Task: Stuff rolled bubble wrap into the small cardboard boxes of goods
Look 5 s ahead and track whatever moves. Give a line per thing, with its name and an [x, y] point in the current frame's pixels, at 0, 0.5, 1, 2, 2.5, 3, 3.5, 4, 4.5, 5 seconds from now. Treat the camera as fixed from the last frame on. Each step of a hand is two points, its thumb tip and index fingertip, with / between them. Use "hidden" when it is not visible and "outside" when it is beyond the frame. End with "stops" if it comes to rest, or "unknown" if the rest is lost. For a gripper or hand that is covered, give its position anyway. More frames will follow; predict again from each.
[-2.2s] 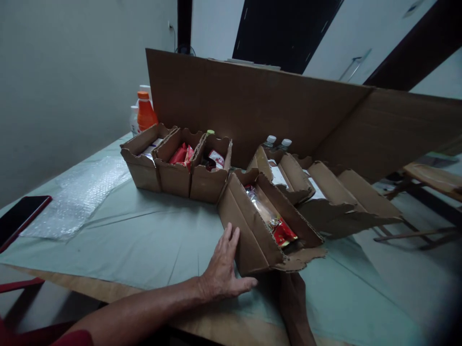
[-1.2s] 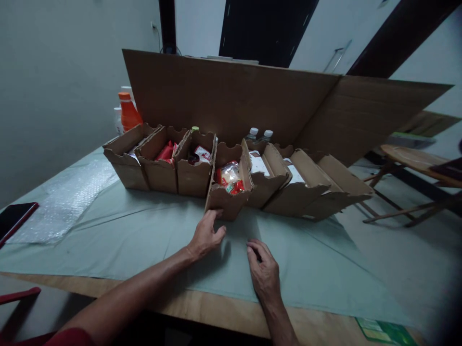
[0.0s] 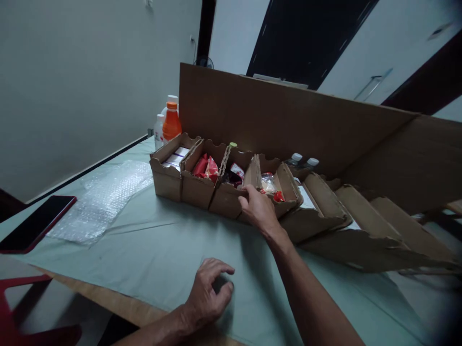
small cardboard box with maroon and white pouch: [232, 185] [250, 266] [267, 280] [284, 234] [277, 236] stops
strip of clear bubble wrap: [103, 200] [103, 200] [103, 200] [103, 200] [105, 198] [152, 223] [233, 292] [242, 306] [240, 299] [216, 320]
left hand: [228, 286]/[236, 278] [186, 256]/[176, 231] [213, 283]/[207, 246] [218, 251]/[223, 235] [92, 235]/[95, 227] [180, 255]/[177, 264] [217, 318]/[223, 315] [210, 293]/[221, 286] [190, 274]/[192, 259] [173, 238]/[173, 225]
right hand: [242, 196]/[239, 187] [288, 325]/[277, 324] outside/[286, 344] [280, 274]/[276, 274] unknown

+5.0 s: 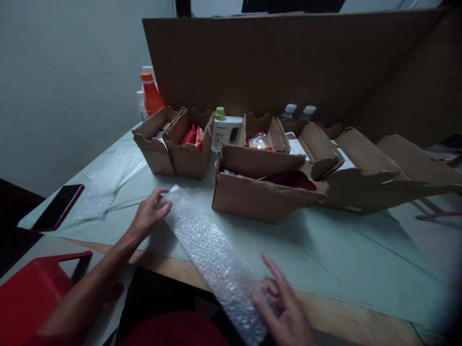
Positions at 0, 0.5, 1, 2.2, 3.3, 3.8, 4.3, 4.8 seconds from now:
strip of clear bubble wrap: [213, 259] [186, 250] [189, 224] [178, 234] [183, 241] [207, 274] [249, 288] [305, 192]
left hand: [170, 203]/[169, 194] [165, 230]/[185, 222] [178, 241]/[182, 222] [169, 256]/[177, 241] [176, 249]/[181, 235] [197, 288]/[207, 243] [221, 189]/[231, 186] [215, 203]/[227, 198]
right hand: [257, 287]/[260, 254] [189, 317]/[185, 304] [212, 267]/[213, 245] [194, 257]/[187, 250] [195, 244]/[193, 237] [203, 274]/[201, 268] [254, 289]/[251, 286] [332, 206]/[316, 187]

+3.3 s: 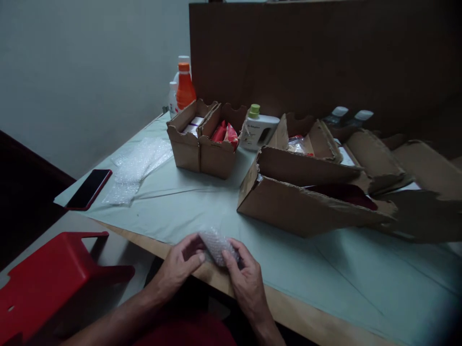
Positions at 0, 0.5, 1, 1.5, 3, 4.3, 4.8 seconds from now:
small cardboard box with maroon and white pouch: [307, 196] [307, 196] [318, 199] [308, 200] [311, 193] [312, 245] [291, 233]
strip of clear bubble wrap: [217, 247] [242, 287] [290, 313] [378, 217] [302, 197] [289, 252] [269, 228]
left hand: [206, 253]/[208, 238] [226, 297]/[238, 251] [263, 196]/[275, 195] [251, 210]/[268, 207] [246, 207]/[243, 178] [252, 242]/[246, 199] [241, 215]/[243, 192]
right hand: [224, 250]/[219, 241] [236, 286]/[230, 277] [294, 313]/[290, 309] [422, 240]/[397, 213] [431, 247]/[421, 232] [335, 277]/[340, 283] [300, 289]/[306, 278]

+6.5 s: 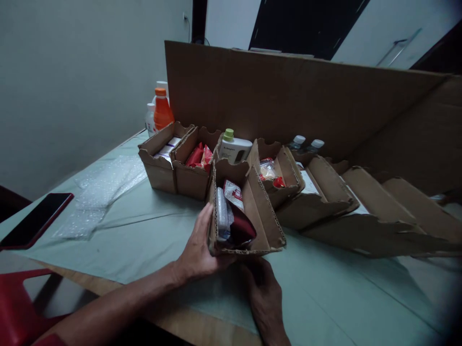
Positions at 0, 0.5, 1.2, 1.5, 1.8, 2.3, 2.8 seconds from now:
small cardboard box with maroon and white pouch: [240, 211] [231, 190] [235, 174] [232, 166] stops
small cardboard box with red packets: [196, 163] [196, 163] [196, 163] [196, 163] [196, 163] [197, 163] [197, 226]
strip of clear bubble wrap: [223, 213] [217, 190] [223, 167] [224, 163] stops
left hand: [232, 259]/[217, 211] [218, 220]/[211, 195] [225, 224]/[224, 200] [229, 226]/[228, 201] [213, 273]/[225, 255] [193, 253]/[198, 245] [146, 231]/[136, 210]
right hand: [242, 263]/[248, 254] [240, 238]/[237, 234] [236, 234]/[230, 232] [237, 234]/[231, 232] [237, 233]/[231, 232] [198, 174]/[195, 164] [234, 262]/[226, 259]

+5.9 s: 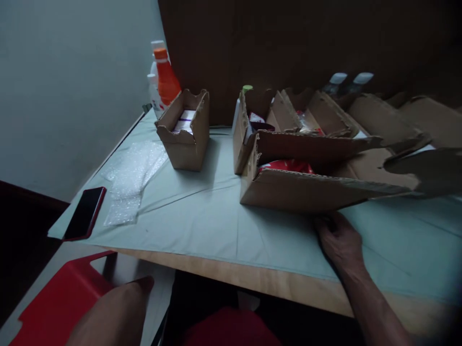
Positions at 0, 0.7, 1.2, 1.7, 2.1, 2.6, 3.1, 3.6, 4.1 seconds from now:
strip of clear bubble wrap: [130, 185] [124, 179] [228, 238] [301, 247] [293, 243] [279, 237] [257, 254] [236, 245] [227, 214]
right hand: [314, 216]/[314, 211] [316, 214]/[315, 205] [271, 250]/[268, 223] [376, 260]/[381, 243] [286, 249]/[277, 233] [337, 233]/[333, 224] [293, 293]/[286, 259] [248, 286]/[233, 274] [253, 259]/[246, 241]

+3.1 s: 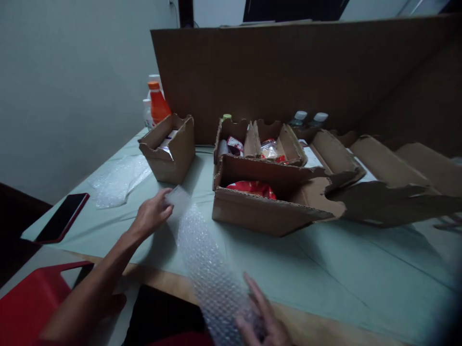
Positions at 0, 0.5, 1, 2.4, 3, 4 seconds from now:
strip of clear bubble wrap: [208, 264] [187, 254] [192, 225] [187, 237] [187, 242] [207, 270]
left hand: [171, 205]/[173, 192] [158, 264]/[182, 245] [175, 239]/[177, 218] [169, 258]/[176, 243] [169, 252]/[176, 239] [201, 272]/[205, 262]
right hand: [243, 310]/[241, 274] [196, 296]/[189, 286] [207, 271]/[204, 252] [194, 260]/[189, 253] [196, 258]/[190, 248] [207, 284]/[209, 245]

